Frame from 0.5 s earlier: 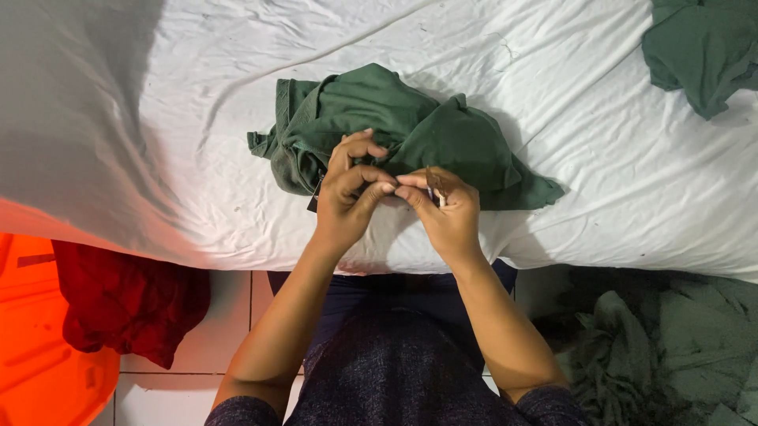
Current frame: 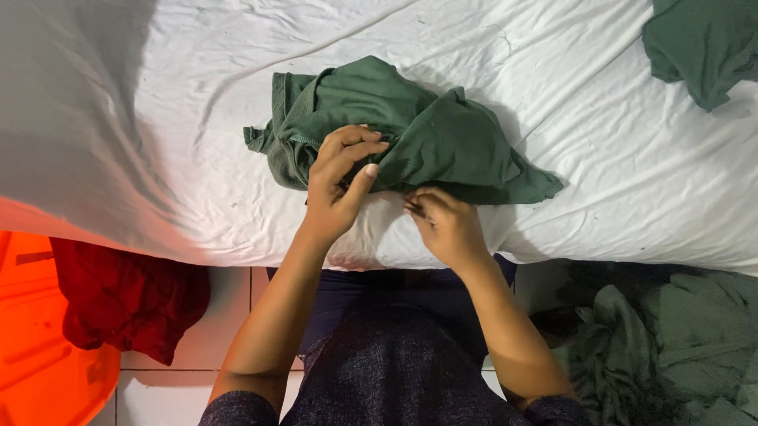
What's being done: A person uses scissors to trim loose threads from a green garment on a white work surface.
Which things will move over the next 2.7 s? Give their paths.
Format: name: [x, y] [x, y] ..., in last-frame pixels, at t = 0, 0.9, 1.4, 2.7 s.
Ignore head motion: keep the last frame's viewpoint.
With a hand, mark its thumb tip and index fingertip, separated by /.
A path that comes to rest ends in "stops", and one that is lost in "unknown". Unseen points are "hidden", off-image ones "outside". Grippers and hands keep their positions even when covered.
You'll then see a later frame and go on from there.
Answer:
green T-shirt: [388, 130] [392, 137] [392, 142] [390, 149]
small thread scissors: [415, 208] [524, 184] [414, 239] [504, 220]
left hand: [376, 164]/[385, 142] [326, 150]/[327, 140] [372, 189]/[379, 185] [332, 208]/[333, 201]
right hand: [405, 204]/[409, 204] [486, 175]/[508, 153] [400, 233]/[402, 223] [476, 203]/[488, 198]

